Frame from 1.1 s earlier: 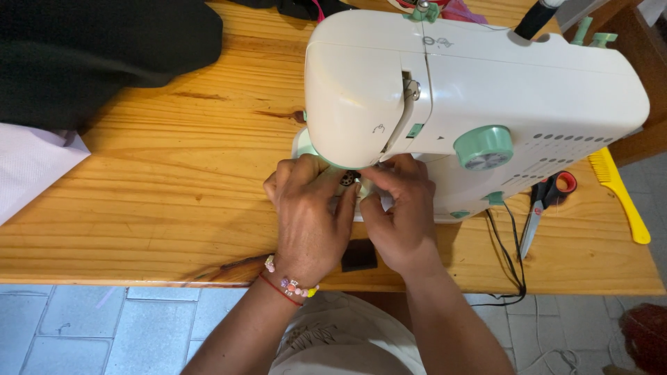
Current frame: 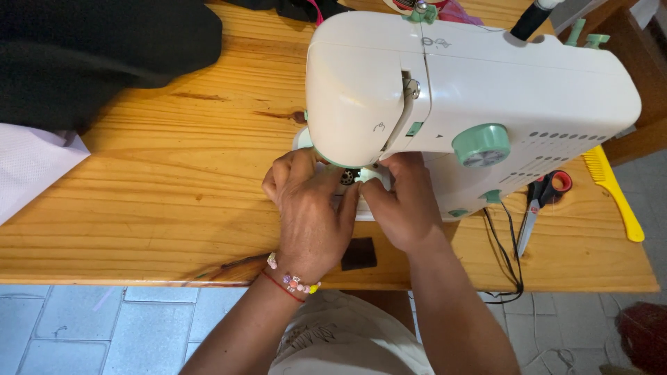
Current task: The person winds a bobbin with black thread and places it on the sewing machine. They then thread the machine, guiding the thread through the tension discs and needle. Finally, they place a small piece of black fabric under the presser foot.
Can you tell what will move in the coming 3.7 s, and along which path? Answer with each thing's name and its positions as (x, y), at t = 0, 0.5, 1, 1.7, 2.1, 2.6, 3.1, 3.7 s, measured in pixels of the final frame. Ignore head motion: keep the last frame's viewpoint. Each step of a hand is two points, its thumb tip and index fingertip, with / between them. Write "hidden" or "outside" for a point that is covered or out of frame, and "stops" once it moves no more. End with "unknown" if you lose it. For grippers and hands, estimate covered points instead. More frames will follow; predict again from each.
black thread strand: (352, 174) hidden hidden hidden (270, 118) (258, 109) (261, 112) hidden
left hand: (357, 187)/(349, 174) (308, 170)/(312, 170) (335, 153)/(329, 152) (315, 144)/(314, 145) (226, 89)/(232, 91) (185, 79)/(192, 82) (204, 79)/(211, 81) (259, 75)/(258, 35)
right hand: (374, 184)/(367, 149) (377, 180)/(375, 156) (380, 179)/(376, 159) (377, 181)/(374, 164) (376, 181)/(387, 189) (377, 182)/(383, 189) (378, 184)/(373, 177) (386, 217)/(381, 188)

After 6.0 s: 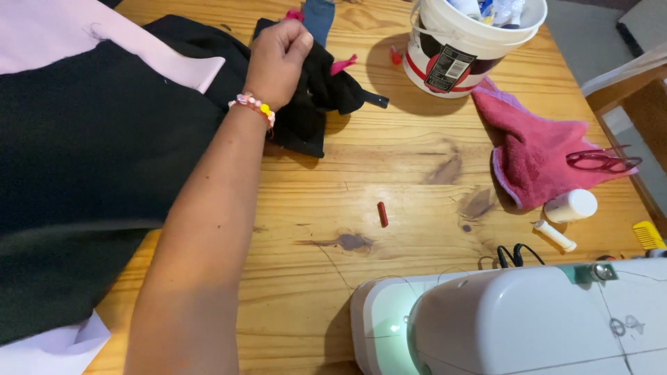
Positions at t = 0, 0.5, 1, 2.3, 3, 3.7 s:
small black fabric piece: (297, 99) (293, 84) (249, 260) outside outside outside
left hand: (311, 40)/(296, 59) (281, 10)/outside (262, 196)/(280, 54) (390, 366)/(400, 361) outside/(396, 321) outside/(408, 308)

